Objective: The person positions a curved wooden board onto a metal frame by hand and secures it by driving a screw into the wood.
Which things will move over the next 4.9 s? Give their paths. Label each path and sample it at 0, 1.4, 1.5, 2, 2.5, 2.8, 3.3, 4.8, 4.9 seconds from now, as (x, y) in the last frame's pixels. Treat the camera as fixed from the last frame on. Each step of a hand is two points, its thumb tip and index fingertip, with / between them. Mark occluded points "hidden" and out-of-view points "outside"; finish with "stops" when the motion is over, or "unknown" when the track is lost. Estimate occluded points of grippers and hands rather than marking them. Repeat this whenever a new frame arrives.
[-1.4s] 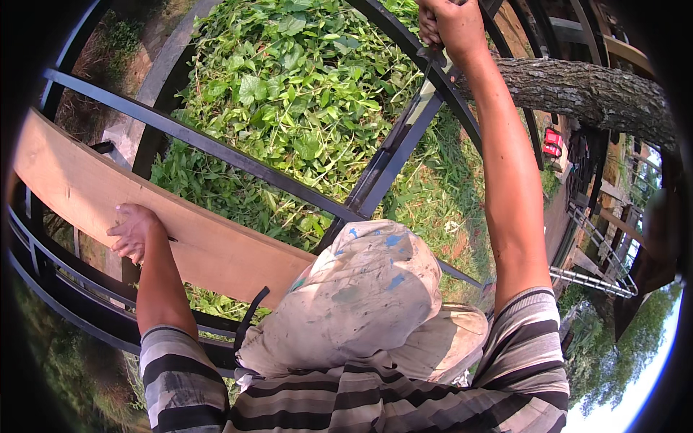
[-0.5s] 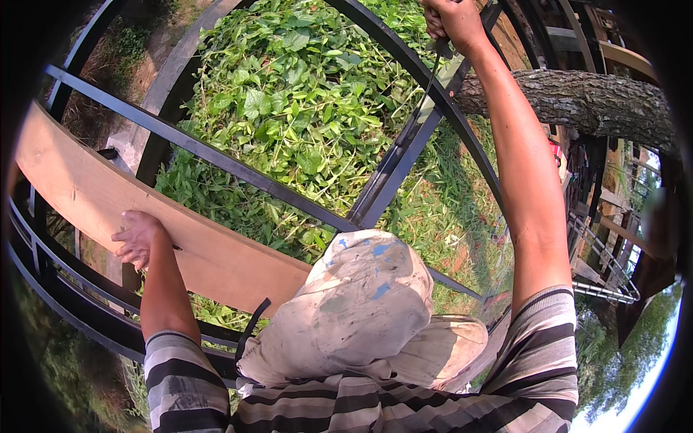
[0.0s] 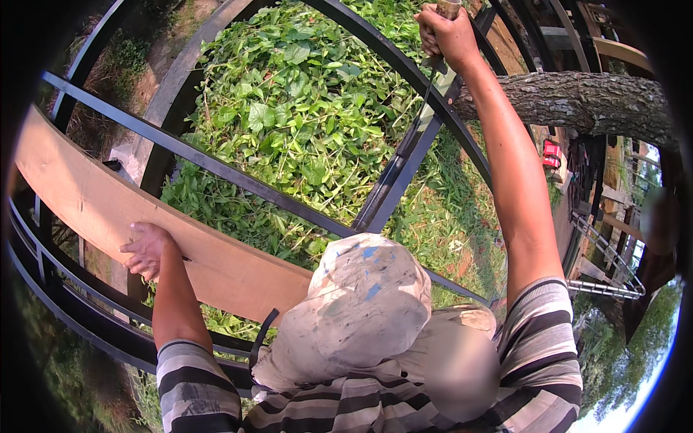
small paint roller with pipe handle: (435, 71) (465, 104) (466, 112) (450, 95) (458, 61) (457, 42) (432, 40) outside (529, 15)
right hand: (411, 18)/(427, 29) (457, 82)/(475, 99) (460, 89)/(478, 106) (452, 61)/(469, 79) (448, 12)/(457, 23) outside outside unknown

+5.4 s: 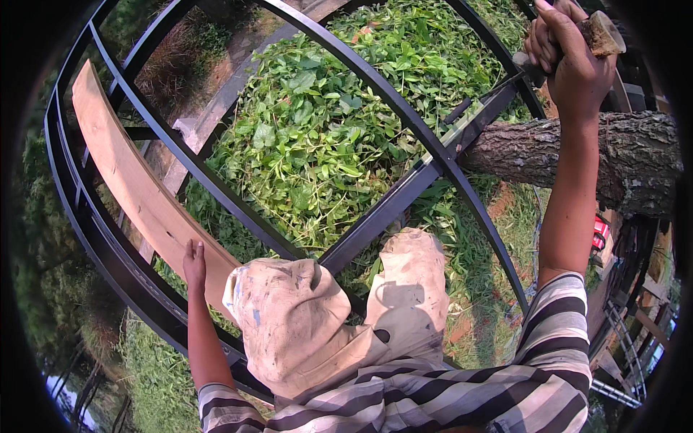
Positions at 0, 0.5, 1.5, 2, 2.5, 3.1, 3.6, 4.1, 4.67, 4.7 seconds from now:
small paint roller with pipe handle: (523, 69) (603, 110) (509, 61) (430, 29) (402, 36) (408, 29) (439, 27) (424, 25) (441, 21) (440, 18)
left hand: (176, 250)/(163, 253) (255, 383)/(252, 379) (255, 413)/(215, 378) outside/(190, 397) outside/(200, 409) outside/(169, 424) outside/(180, 415) outside outside/(192, 415) outside/(191, 412)
right hand: (548, 5)/(561, 37) (617, 79)/(620, 107) (521, 4)/(537, 21) outside outside outside outside outside outside outside

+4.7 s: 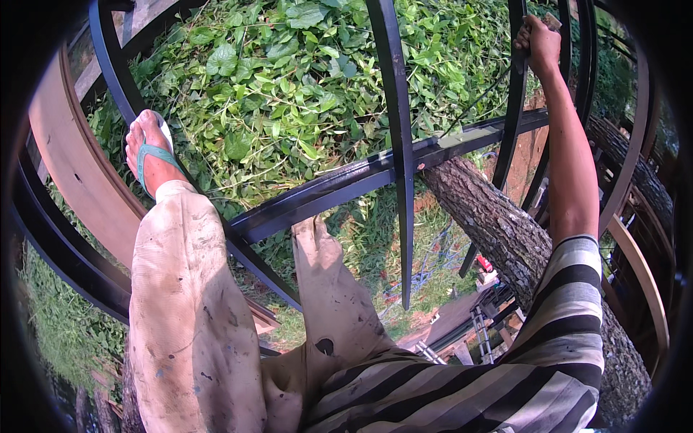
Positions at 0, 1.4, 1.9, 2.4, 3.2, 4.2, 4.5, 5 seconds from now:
small paint roller with pipe handle: (510, 68) (515, 84) (505, 125) (434, 188) (444, 180) (413, 199) (461, 155) (458, 159)
right hand: (529, 13)/(531, 24) (541, 30)/(545, 45) (547, 94)/(555, 123) (412, 247)/(414, 232) (414, 230)/(417, 216) (378, 243)/(387, 237) (426, 170)/(438, 171) (421, 178)/(431, 177)

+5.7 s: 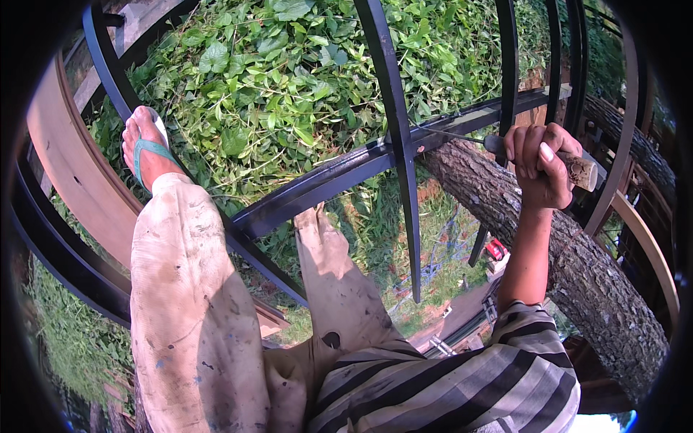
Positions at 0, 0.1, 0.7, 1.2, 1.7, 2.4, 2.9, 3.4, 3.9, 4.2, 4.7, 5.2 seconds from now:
small paint roller with pipe handle: (487, 142) (501, 141) (513, 134) (509, 143) (511, 143) (534, 167) (481, 156) (502, 162) (550, 163) (547, 159) (557, 128) (538, 74)
right hand: (548, 149)/(552, 164) (561, 142)/(561, 155) (579, 128)/(576, 148) (578, 120)/(565, 142) (586, 138)/(570, 160) (587, 151)/(575, 173) (536, 140)/(527, 161) (573, 147)/(561, 169) (614, 146)/(603, 171) (605, 146)/(592, 172) (604, 110)/(597, 133) (570, 29)/(570, 38)

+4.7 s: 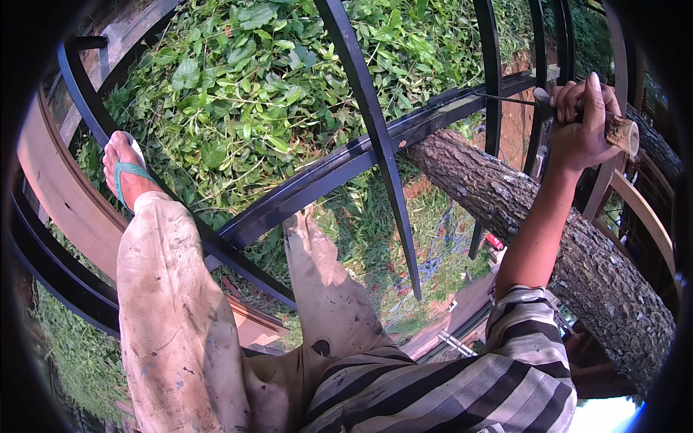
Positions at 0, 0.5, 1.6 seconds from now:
small paint roller with pipe handle: (537, 102) (515, 50) (568, 347)
right hand: (588, 75)/(584, 103) outside/(544, 7) (566, 351)/(559, 352)

